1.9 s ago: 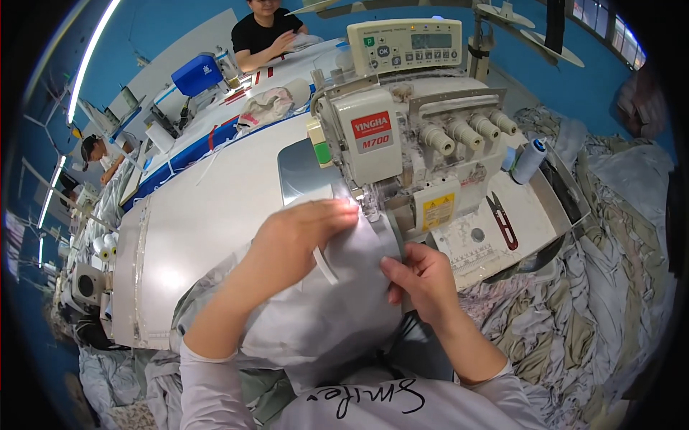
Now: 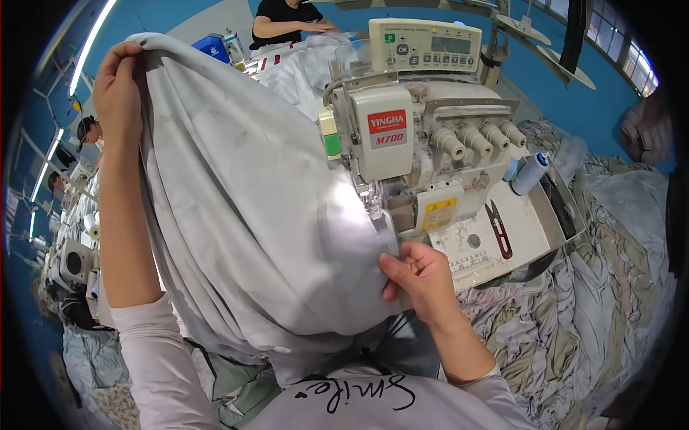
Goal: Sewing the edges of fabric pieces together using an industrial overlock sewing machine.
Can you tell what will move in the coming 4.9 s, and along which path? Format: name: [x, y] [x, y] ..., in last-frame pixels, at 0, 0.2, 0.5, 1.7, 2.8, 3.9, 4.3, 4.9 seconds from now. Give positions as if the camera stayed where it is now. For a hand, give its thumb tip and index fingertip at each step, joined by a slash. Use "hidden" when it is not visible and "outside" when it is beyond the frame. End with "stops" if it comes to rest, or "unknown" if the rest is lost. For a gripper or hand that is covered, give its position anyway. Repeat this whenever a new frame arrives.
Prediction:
large light gray fabric cover with green backing: [258, 215] [289, 218] [276, 224] [267, 226] [286, 230] [258, 200] [273, 200] [279, 216]
left hand: [124, 58]/[133, 50] [251, 253]/[243, 209] [209, 249]/[212, 241] [172, 195]/[169, 201] [199, 226]/[201, 215] [155, 36]/[152, 31] [187, 107]/[169, 83] [174, 177]/[174, 178]
right hand: [384, 260]/[389, 262] [387, 257]/[391, 261] [386, 257]/[391, 261] [388, 257]/[394, 266] [389, 256]/[395, 265] [385, 261]/[402, 271] [382, 260]/[400, 272] [388, 257]/[389, 261]

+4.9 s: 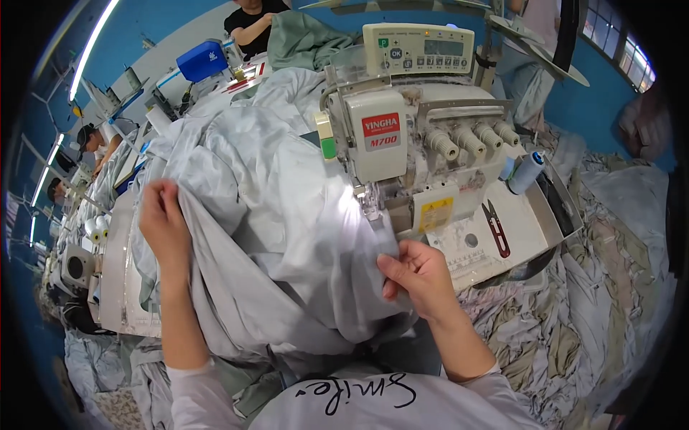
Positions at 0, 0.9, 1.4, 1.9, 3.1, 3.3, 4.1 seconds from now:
large light gray fabric cover with green backing: [274, 220] [268, 208] [272, 225] [272, 219] [231, 192] [223, 182] [240, 196]
left hand: [169, 184]/[170, 185] [273, 298]/[265, 262] [182, 160]/[182, 158] [181, 98]/[182, 97] [101, 11]/[99, 13] unknown
right hand: [383, 259]/[385, 263] [383, 262]/[388, 267] [384, 264]/[389, 271] [382, 265]/[393, 272] [382, 264]/[405, 276] [382, 263]/[406, 276] [391, 254]/[388, 265]

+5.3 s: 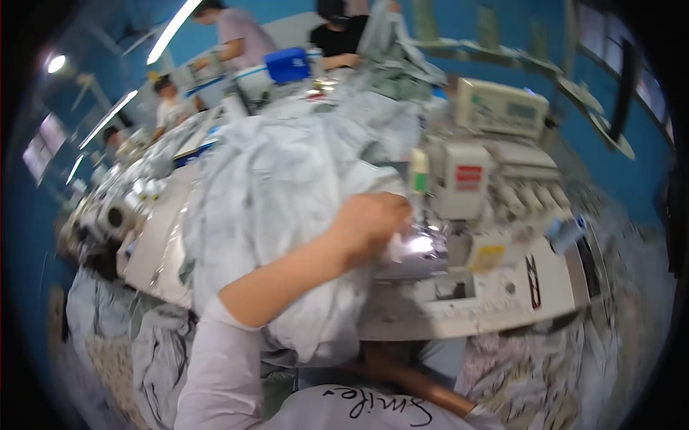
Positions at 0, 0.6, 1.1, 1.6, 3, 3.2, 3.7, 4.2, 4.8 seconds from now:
large light gray fabric cover with green backing: [285, 199] [289, 219] [279, 215] [291, 212] [325, 235] [334, 238] [343, 241] [352, 237] [357, 217]
left hand: [401, 227]/[405, 215] [382, 234]/[385, 221] [370, 246]/[364, 238] [380, 283]/[406, 272] [295, 301]/[292, 298] [269, 274]/[266, 268] [242, 229]/[236, 211] [222, 133]/[216, 121] [255, 15]/[251, 14]
right hand: [343, 365]/[351, 346] [517, 376]/[519, 363] [403, 346]/[414, 328] [429, 326]/[439, 310] [430, 287]/[433, 293] stops

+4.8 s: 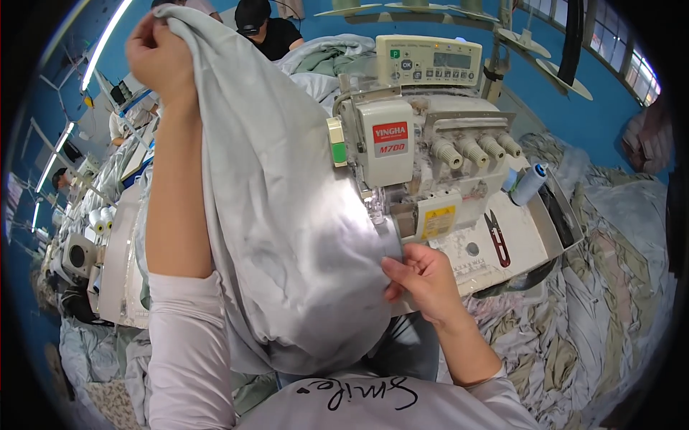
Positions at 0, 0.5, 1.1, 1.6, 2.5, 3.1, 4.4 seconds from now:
large light gray fabric cover with green backing: [280, 204] [258, 273] [242, 238] [197, 292] [250, 229] [264, 221] [267, 215]
left hand: [159, 18]/[156, 19] [332, 391]/[326, 364] [276, 342]/[274, 337] [134, 337]/[132, 324] [303, 336]/[280, 313] [177, 263]/[174, 263] [153, 83]/[157, 91]
right hand: [385, 263]/[391, 268] [401, 251]/[397, 254] [407, 243]/[406, 246] [398, 237]/[398, 242] [390, 254]/[394, 261] [387, 263]/[393, 268] [384, 266]/[397, 270]

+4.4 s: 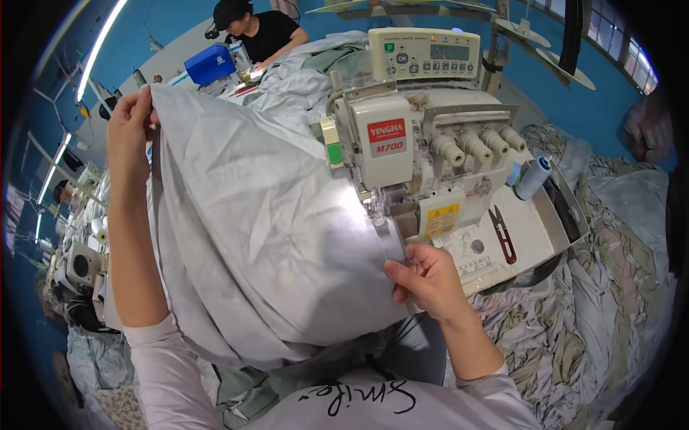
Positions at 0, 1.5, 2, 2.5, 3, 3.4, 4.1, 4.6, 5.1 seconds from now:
large light gray fabric cover with green backing: [264, 220] [280, 217] [283, 208] [281, 236] [279, 230] [272, 200] [220, 209] [201, 217] [197, 219]
left hand: [145, 91]/[149, 98] [182, 72]/[177, 74] [284, 278]/[272, 240] [217, 184]/[211, 185] [199, 102]/[194, 101] [201, 45]/[193, 44] [356, 285]/[376, 265] [360, 280]/[370, 268] [346, 247]/[359, 236]
right hand: [387, 268]/[400, 271] [388, 267]/[397, 274] [386, 268]/[396, 275] [386, 267]/[395, 271] [387, 267]/[396, 271] [388, 269]/[395, 272] [389, 262]/[390, 267] [398, 256]/[398, 264] [361, 365]/[360, 365]

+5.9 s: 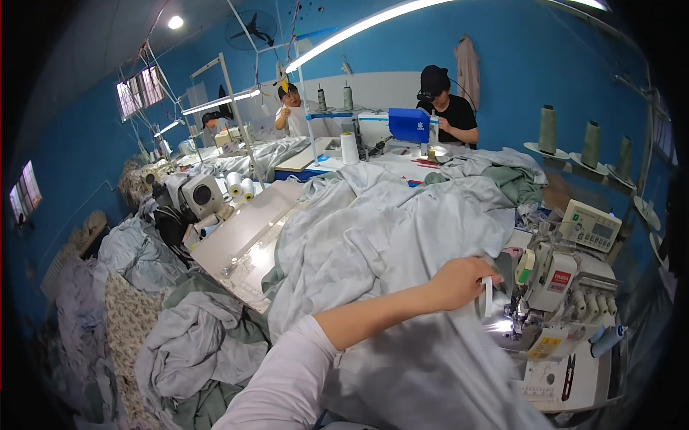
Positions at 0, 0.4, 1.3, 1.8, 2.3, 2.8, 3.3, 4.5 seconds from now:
large light gray fabric cover with green backing: [388, 263] [385, 262] [385, 264] [409, 272] [426, 276] stops
left hand: [490, 283]/[494, 281] [491, 301]/[492, 295] [473, 326]/[483, 319] [458, 322]/[481, 313] [475, 353]/[501, 344] [469, 354]/[499, 344] [470, 350]/[501, 344] [484, 323]/[502, 314]
right hand: [449, 429]/[447, 422] outside/[519, 417] [430, 404]/[436, 396] [462, 391]/[464, 388] [505, 368]/[522, 346] [509, 354]/[524, 337] [492, 377]/[501, 369] [504, 363]/[499, 363]

